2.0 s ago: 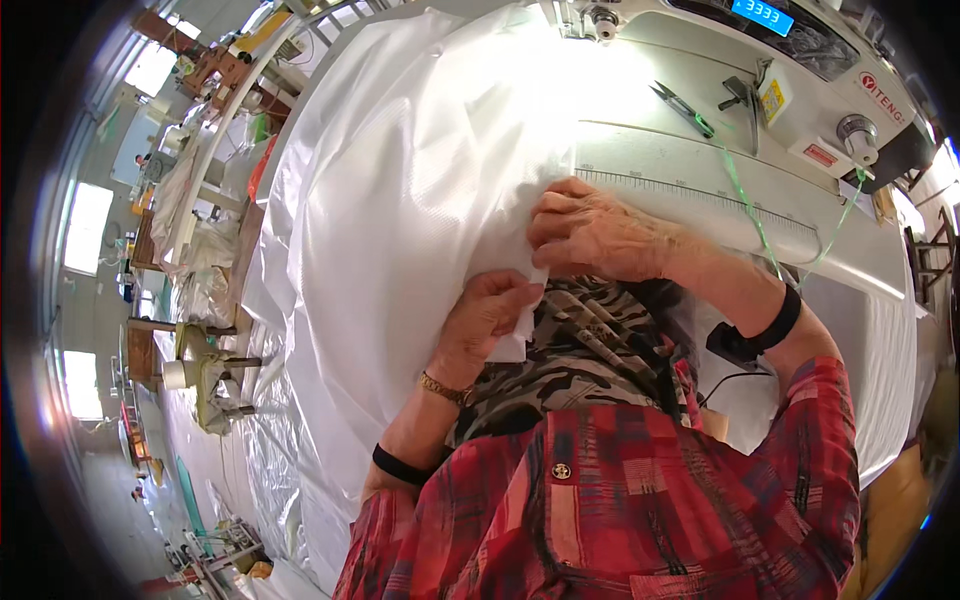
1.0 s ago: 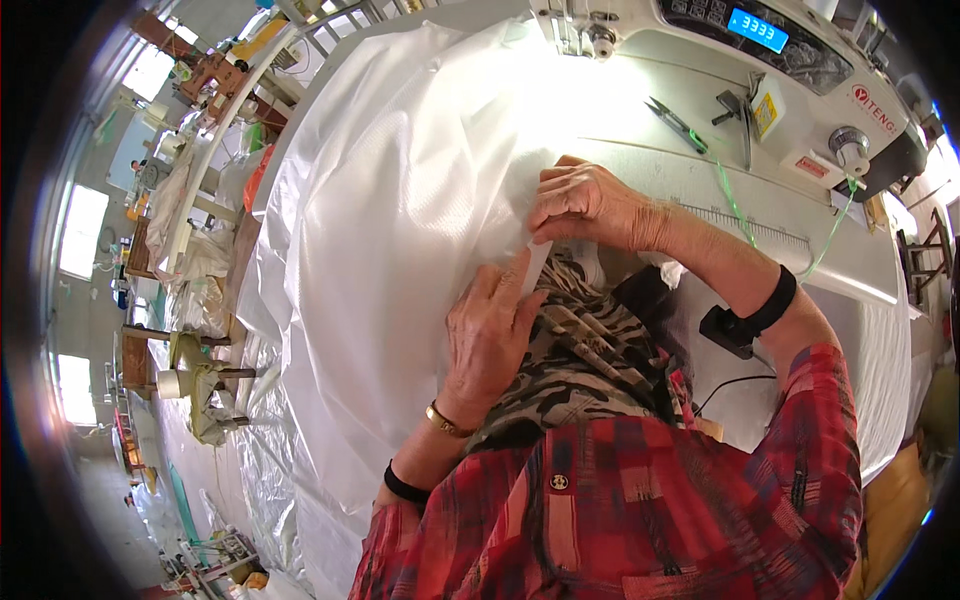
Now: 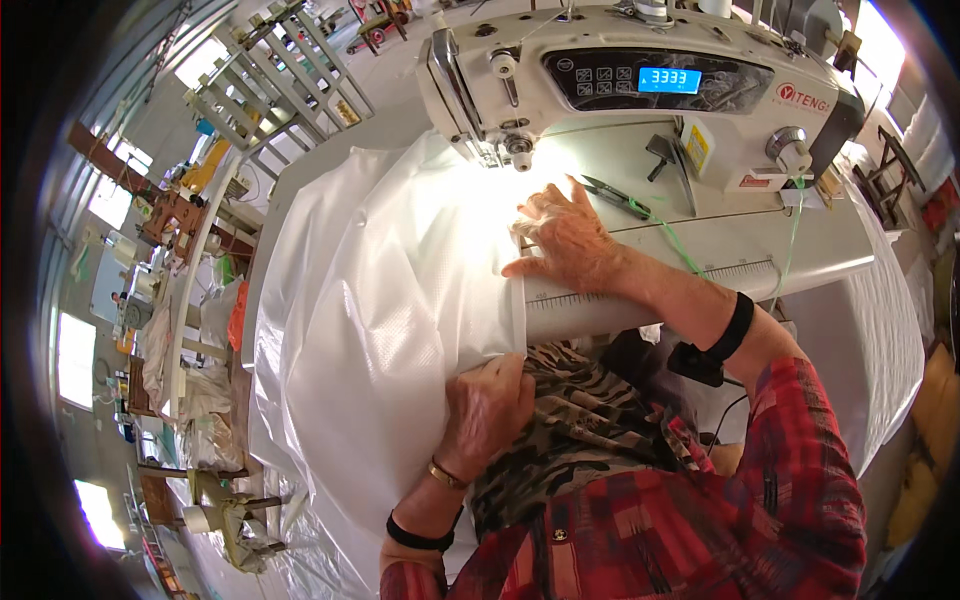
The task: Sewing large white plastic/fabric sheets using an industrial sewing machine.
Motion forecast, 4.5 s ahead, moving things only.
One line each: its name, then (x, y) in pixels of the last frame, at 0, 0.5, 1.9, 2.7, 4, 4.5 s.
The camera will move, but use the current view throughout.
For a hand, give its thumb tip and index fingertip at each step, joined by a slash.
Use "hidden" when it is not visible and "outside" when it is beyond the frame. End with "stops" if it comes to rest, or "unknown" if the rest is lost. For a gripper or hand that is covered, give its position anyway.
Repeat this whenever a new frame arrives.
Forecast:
large white plastic sheet: (390, 330) (366, 312) (359, 313) (348, 330) (391, 325) (417, 331)
left hand: (521, 369)/(515, 375) (511, 286)/(510, 282) (505, 242)/(502, 236) (503, 254)/(503, 254) (290, 201)/(292, 183) (335, 286)/(334, 270)
right hand: (508, 276)/(523, 232) (512, 256)/(520, 227) (510, 242)/(507, 221) (532, 230)/(527, 222) (539, 241)/(530, 216) (525, 238)/(509, 229)

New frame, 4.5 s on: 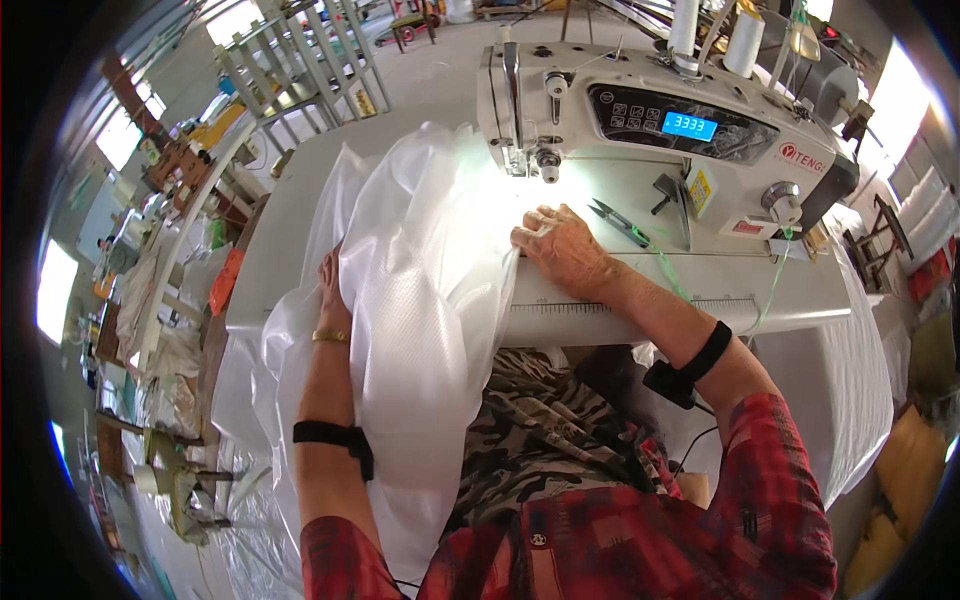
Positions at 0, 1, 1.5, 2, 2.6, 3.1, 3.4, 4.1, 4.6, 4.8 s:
large white plastic sheet: (408, 322) (332, 356) (322, 347) (251, 389) (361, 380) (360, 374) (360, 365) (368, 370) (382, 377) (380, 379)
left hand: (332, 266)/(334, 250) (527, 488)/(535, 466) (307, 510)/(291, 504) (122, 472)/(102, 457) (226, 422)/(224, 436) (554, 403)/(538, 349) (520, 370)/(523, 335) (428, 455)/(404, 426) (295, 420)/(289, 390) (292, 415)/(286, 382)
right hand: (531, 248)/(516, 238) (393, 411)/(390, 386) (328, 395)/(348, 381) (390, 357)/(391, 357) (493, 414)/(498, 402) (542, 210)/(545, 210) (537, 210)/(536, 202) (508, 339)/(507, 329) (479, 404)/(470, 402) (432, 406)/(410, 406)

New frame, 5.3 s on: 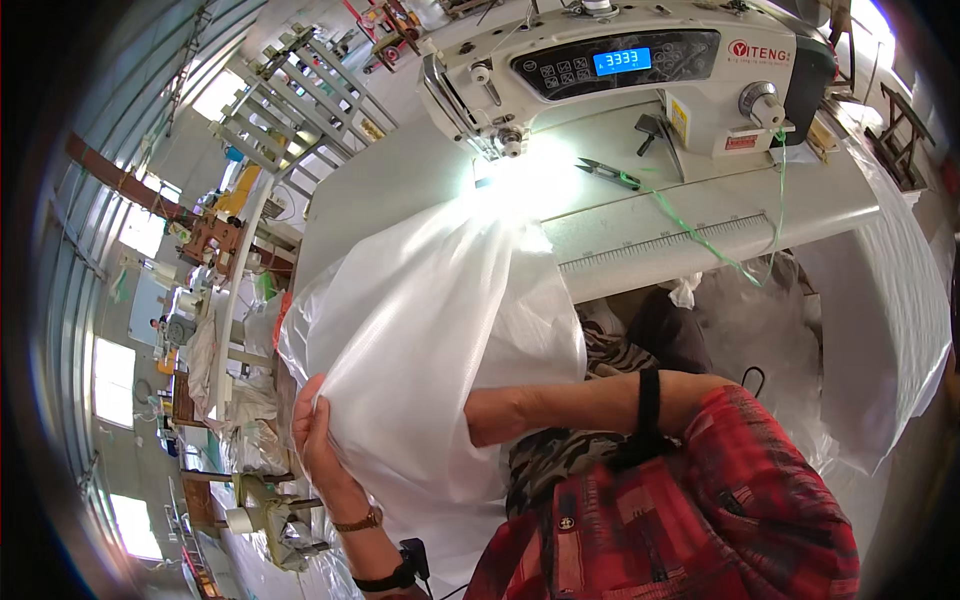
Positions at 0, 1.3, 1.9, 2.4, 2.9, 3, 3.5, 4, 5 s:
large white plastic sheet: (420, 352) (418, 349) (448, 367) (439, 368) (442, 374) (445, 383) (423, 370) (441, 337) (444, 335)
left hand: (322, 400)/(322, 378) (524, 394)/(514, 367) (443, 342)/(441, 344) (408, 311)/(405, 322) (426, 329)/(422, 335) (450, 343)/(447, 348) (514, 375)/(512, 380) (466, 361)/(461, 375) (487, 365)/(484, 363)
right hand: (436, 443)/(415, 441) (516, 387)/(500, 383) (516, 320)/(515, 320) (509, 248)/(497, 232) (525, 334)/(536, 325) (538, 379)/(547, 367) (527, 453)/(539, 438) (532, 410)/(528, 396) (489, 345)/(473, 314)

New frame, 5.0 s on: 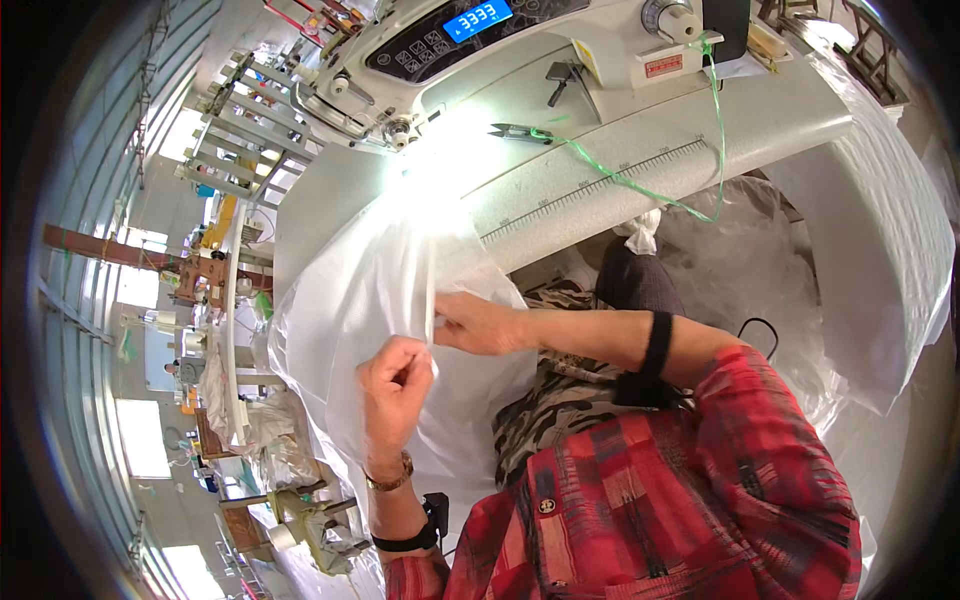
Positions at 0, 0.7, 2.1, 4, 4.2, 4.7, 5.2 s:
large white plastic sheet: (382, 330) (380, 354) (388, 335) (358, 359) stops
left hand: (423, 352)/(419, 351) (485, 355)/(481, 355) (345, 241)/(335, 254) (440, 196)/(443, 191) (441, 196)/(444, 191) (453, 203)/(450, 195) (443, 195)/(445, 183)
right hand: (432, 330)/(413, 303) (505, 376)/(521, 370) (497, 307)/(482, 297) (450, 170)/(447, 154) (450, 169)/(453, 166) (446, 173)/(455, 172) (462, 175)/(453, 170)

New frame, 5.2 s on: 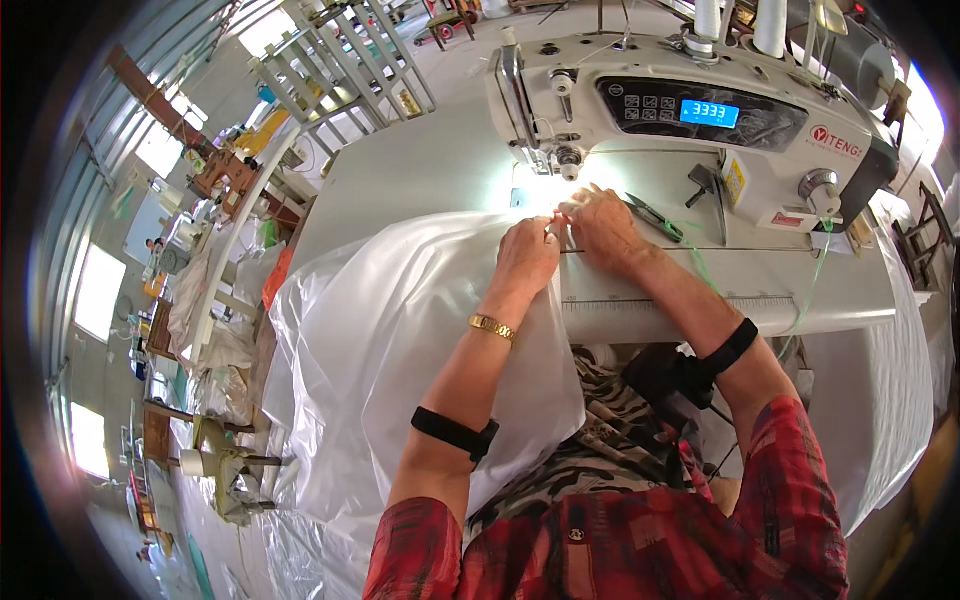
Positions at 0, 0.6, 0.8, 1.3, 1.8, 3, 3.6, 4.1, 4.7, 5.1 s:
large white plastic sheet: (390, 352) (387, 349) (387, 345) (393, 343) (398, 353) (420, 400) (418, 399) (422, 401) (421, 388) (412, 395)
left hand: (548, 233)/(550, 221) (555, 244)/(548, 232) (554, 244)/(546, 230) (554, 230)/(547, 218) (560, 248)/(547, 251) (512, 470)/(496, 439) (497, 435)/(492, 429) (497, 439)/(494, 444) (499, 429)/(499, 437) (481, 438)/(475, 442)
right hand: (572, 223)/(563, 213) (573, 224)/(573, 218) (570, 224)/(573, 220) (576, 224)/(581, 224) (583, 280)/(573, 263) (569, 437)/(566, 414) (533, 486)/(537, 475) (521, 459)/(524, 453) (561, 451)/(571, 432) (583, 463)/(588, 450)

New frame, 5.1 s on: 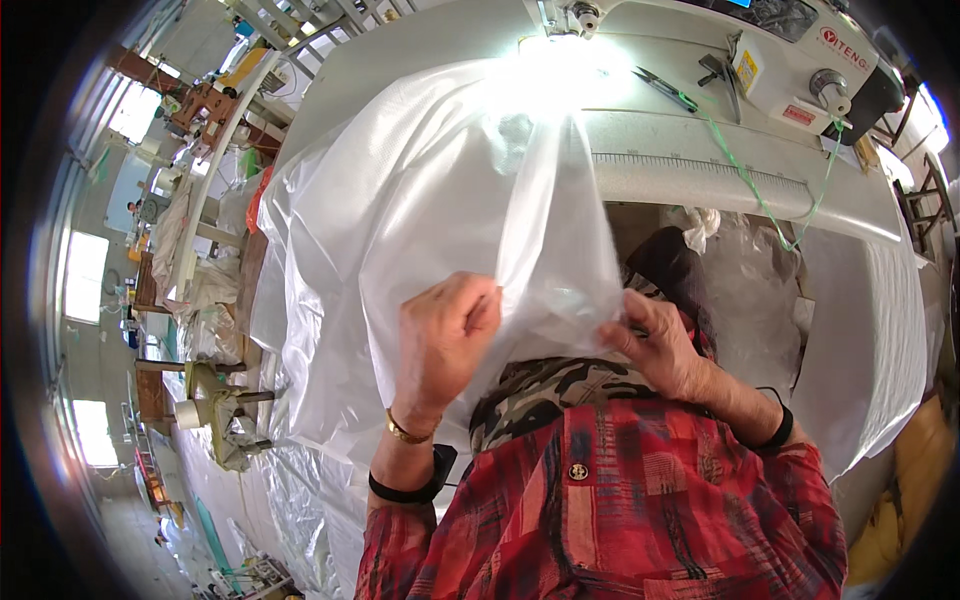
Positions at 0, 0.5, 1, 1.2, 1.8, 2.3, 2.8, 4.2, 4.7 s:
large white plastic sheet: (413, 255) (427, 242) (415, 194) (401, 187) (405, 249) (386, 273) (387, 275) (388, 262) (410, 243)
left hand: (492, 299)/(486, 302) (534, 306)/(539, 304) (438, 262)/(433, 263) (459, 286)/(448, 289) (513, 325)/(514, 316) (535, 315)/(516, 274) (521, 287)/(515, 273) (504, 277)/(508, 251) (543, 294)/(552, 269)
right hand: (604, 335)/(607, 322) (553, 375)/(556, 356) (430, 274)/(418, 258) (380, 318)/(367, 306) (560, 205)/(562, 189) (538, 211)/(528, 192) (548, 228)/(549, 210) (549, 153)/(563, 122) (543, 118)/(557, 86)

